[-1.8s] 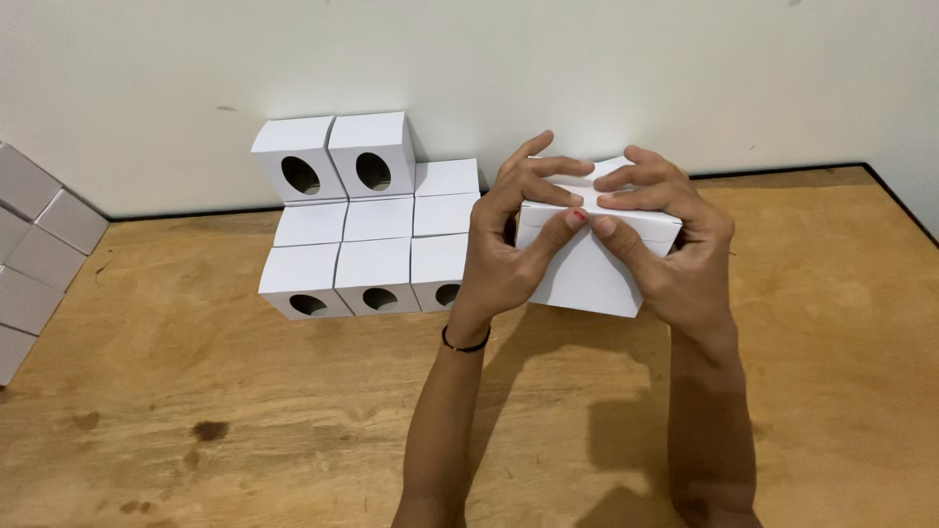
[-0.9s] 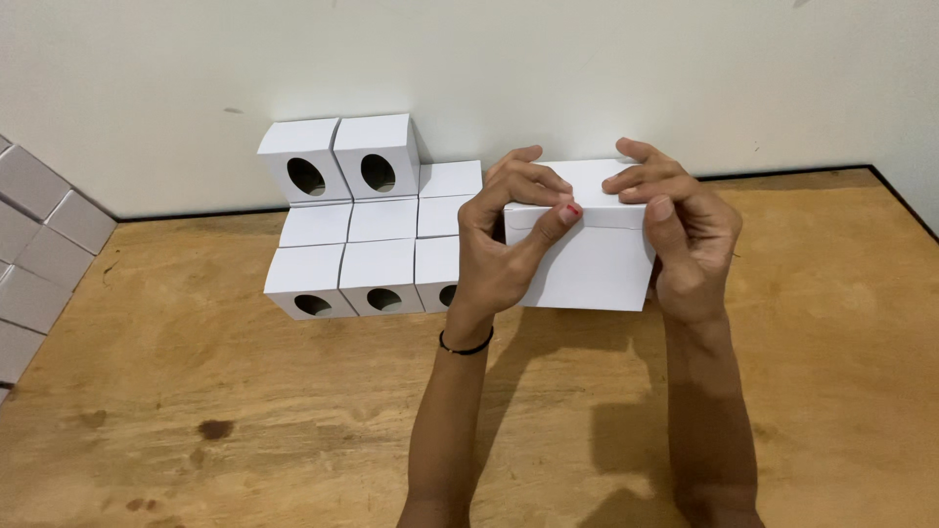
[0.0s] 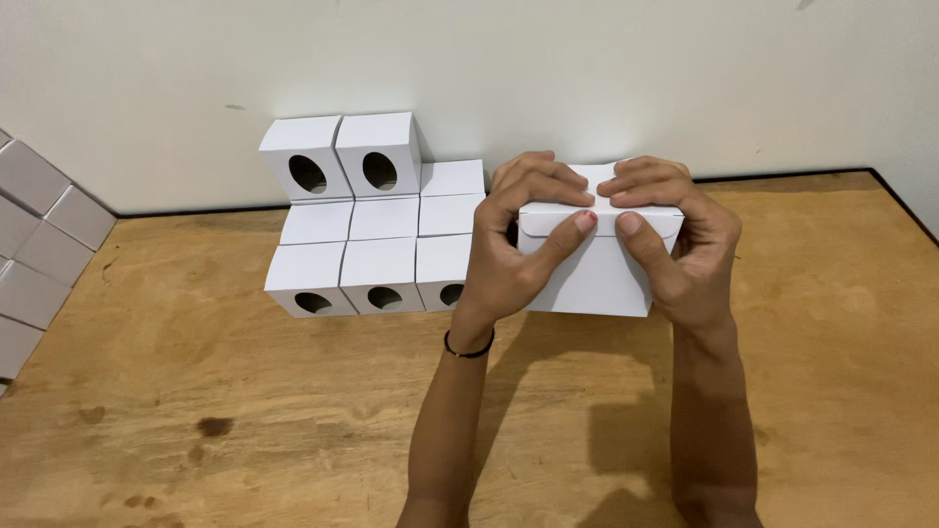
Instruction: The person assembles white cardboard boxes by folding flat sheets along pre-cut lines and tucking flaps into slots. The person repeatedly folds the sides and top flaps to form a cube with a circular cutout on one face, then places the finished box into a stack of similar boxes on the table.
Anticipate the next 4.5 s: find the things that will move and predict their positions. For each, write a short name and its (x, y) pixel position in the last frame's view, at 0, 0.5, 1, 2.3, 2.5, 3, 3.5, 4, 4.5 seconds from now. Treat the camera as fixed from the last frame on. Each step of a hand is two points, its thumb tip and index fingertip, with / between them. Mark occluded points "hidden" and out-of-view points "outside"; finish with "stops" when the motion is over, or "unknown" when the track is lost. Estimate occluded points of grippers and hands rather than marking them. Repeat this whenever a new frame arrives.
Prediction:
white cardboard box with oval cutout: (596, 245) (586, 248) (616, 224) (605, 244) (609, 240) (610, 213) (601, 196) (595, 163) (591, 147)
left hand: (596, 219)/(591, 203) (586, 222)/(579, 209) (577, 245)/(541, 143) (583, 247)/(591, 167) (589, 243)/(593, 168) (547, 207)/(546, 130) (530, 189)/(529, 121) (588, 227)/(526, 112) (514, 160)/(483, 117)
right hand: (620, 214)/(614, 204) (604, 224)/(605, 212) (672, 179)/(662, 179) (655, 210)/(640, 187) (666, 210)/(648, 198) (694, 212)/(689, 180) (665, 216)/(683, 131) (693, 193)/(727, 118) (638, 164)/(664, 105)

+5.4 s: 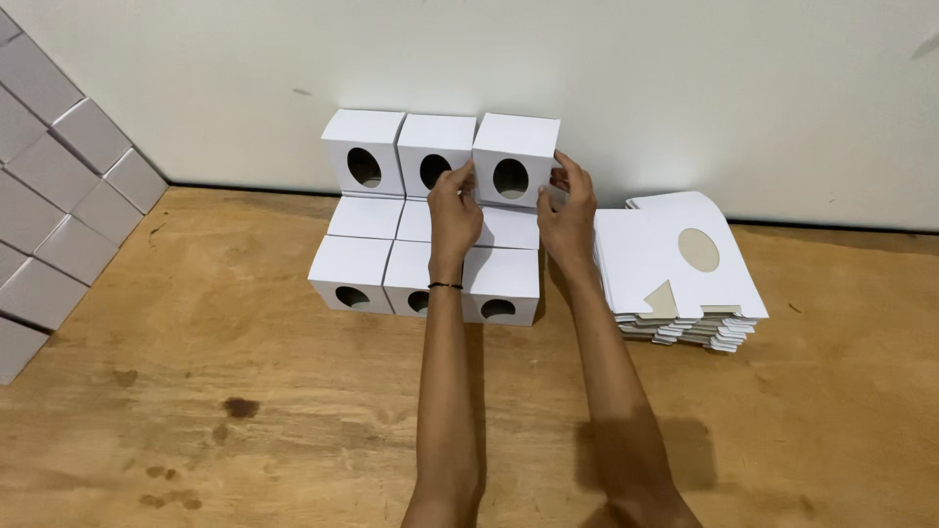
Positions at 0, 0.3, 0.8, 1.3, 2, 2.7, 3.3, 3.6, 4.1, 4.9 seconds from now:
white cardboard box blank with oval cutout: (678, 260) (678, 260) (678, 260) (678, 260) (678, 260) (678, 260) (684, 252) (695, 240) (722, 218) (722, 221)
left hand: (464, 196)/(470, 163) (471, 194)/(481, 167) (467, 194)/(479, 175) (473, 195)/(481, 175) (501, 193)/(507, 169) (666, 231)/(685, 210) (672, 276)/(647, 234) (671, 281)/(638, 218) (664, 225)/(604, 151) (719, 296)/(740, 190)
right hand: (546, 191)/(558, 153) (541, 190)/(560, 151) (535, 195)/(556, 154) (533, 197)/(556, 156) (543, 195)/(561, 159) (709, 237)/(722, 210) (710, 266)/(749, 246) (741, 249)/(757, 242) (801, 220)/(801, 224) (661, 276)/(728, 182)

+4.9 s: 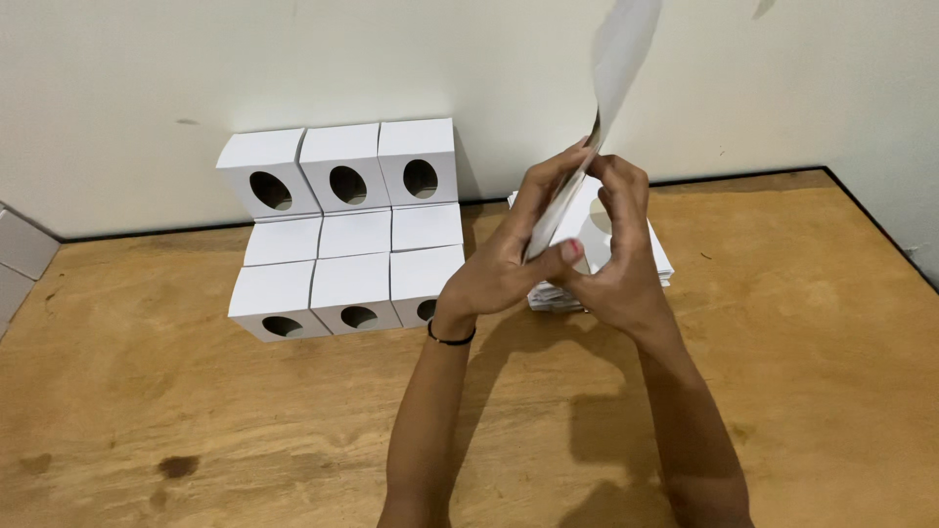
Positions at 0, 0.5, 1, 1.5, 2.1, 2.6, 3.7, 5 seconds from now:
white cardboard box blank with oval cutout: (580, 183) (589, 185) (609, 206) (613, 191) (616, 195) (644, 203) (586, 135) (617, 145)
left hand: (586, 251)/(588, 153) (569, 348)/(548, 178) (537, 250)/(541, 219) (475, 182)/(499, 211) (464, 178)/(497, 214) (519, 184)/(550, 190) (501, 164)/(400, 103) (565, 282)/(483, 112)
right hand: (546, 245)/(587, 148) (546, 322)/(612, 182) (604, 295)/(636, 199) (693, 175)/(677, 190) (737, 172)/(695, 199) (768, 151)/(750, 213) (692, 178)/(712, 243) (610, 216)/(704, 121)

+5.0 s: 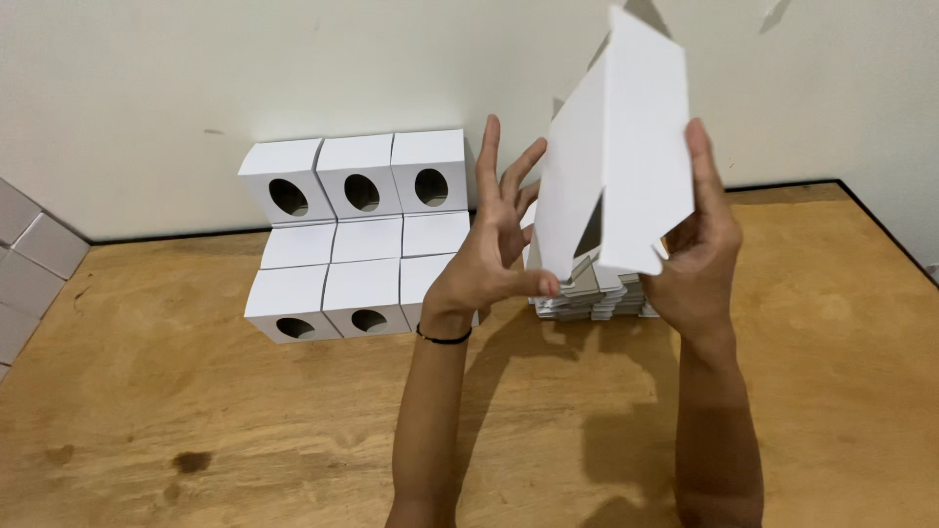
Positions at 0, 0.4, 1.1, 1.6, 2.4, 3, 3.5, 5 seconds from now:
white cardboard box blank with oval cutout: (616, 154) (653, 140) (709, 152) (651, 149) (650, 145) (627, 145) (612, 142) (605, 165)
left hand: (563, 285)/(487, 122) (564, 218)/(531, 130) (608, 237)/(599, 144) (586, 217)/(519, 143) (582, 215)/(580, 247) (561, 208)/(559, 257) (545, 200)/(540, 248) (613, 257)/(532, 143)
right hand: (610, 223)/(701, 132) (684, 185)/(747, 135) (762, 181)/(756, 144) (715, 187)/(705, 150) (708, 275)/(688, 239) (651, 211)/(624, 173) (661, 216)/(642, 227) (638, 197)/(629, 232)

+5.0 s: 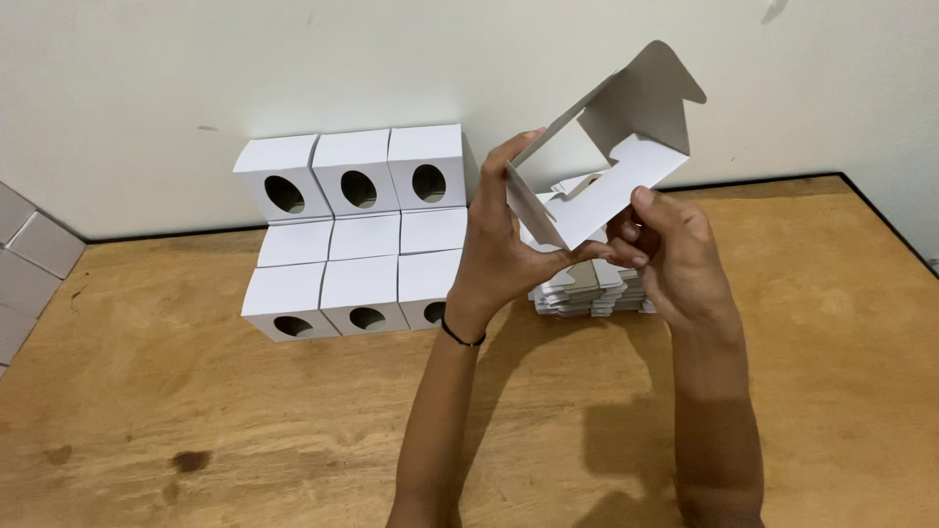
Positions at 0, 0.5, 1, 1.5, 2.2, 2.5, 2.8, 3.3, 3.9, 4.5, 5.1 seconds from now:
white cardboard box blank with oval cutout: (606, 158) (611, 159) (595, 163) (610, 213) (632, 223) (632, 223) (632, 227) (612, 206) (589, 198) (594, 200) (626, 245)
left hand: (614, 252)/(532, 136) (620, 237)/(530, 141) (596, 233)/(522, 143) (615, 276)/(580, 168) (628, 289)/(611, 191) (628, 294)/(609, 194) (631, 300)/(617, 196) (619, 276)/(585, 178) (599, 266)/(552, 167) (596, 276)/(554, 170) (606, 321)/(582, 186)
right hand: (639, 191)/(631, 226) (657, 182)/(643, 216) (677, 180)/(684, 203) (681, 179)/(676, 189) (690, 176)/(673, 173) (692, 174)/(684, 153) (697, 173)/(686, 160) (686, 179)/(694, 236) (666, 192)/(648, 167) (675, 214)/(662, 171) (681, 199)/(738, 239)

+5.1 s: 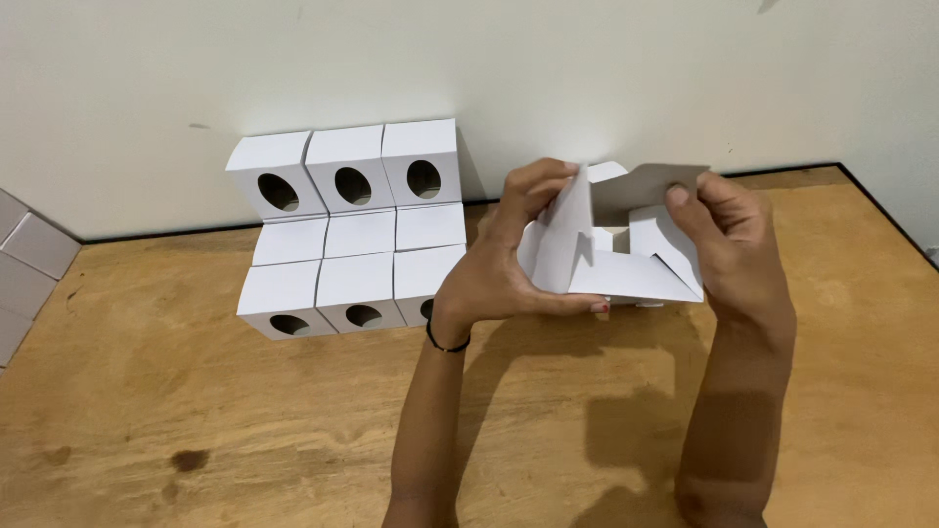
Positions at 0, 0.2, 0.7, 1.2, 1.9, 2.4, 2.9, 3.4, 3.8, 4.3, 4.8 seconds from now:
white cardboard box blank with oval cutout: (619, 238) (636, 229) (610, 216) (611, 220) (627, 214) (638, 214) (684, 189) (566, 171) (590, 187) stops
left hand: (600, 315)/(574, 178) (615, 292)/(627, 206) (568, 207)/(571, 146) (553, 184)/(566, 157) (571, 187)/(572, 220) (570, 192)/(581, 190) (600, 200)/(586, 206) (516, 180)/(507, 134) (564, 194)/(559, 132) (555, 191)/(550, 141) (558, 189)/(557, 144)
right hand: (674, 190)/(731, 230) (695, 166)/(682, 195) (645, 195)/(637, 199) (631, 198)/(627, 204) (672, 196)/(665, 206) (687, 193)/(682, 199) (769, 189)/(744, 209) (636, 222)/(613, 174) (619, 223)/(629, 195) (609, 206)/(630, 200) (590, 209)/(642, 164)

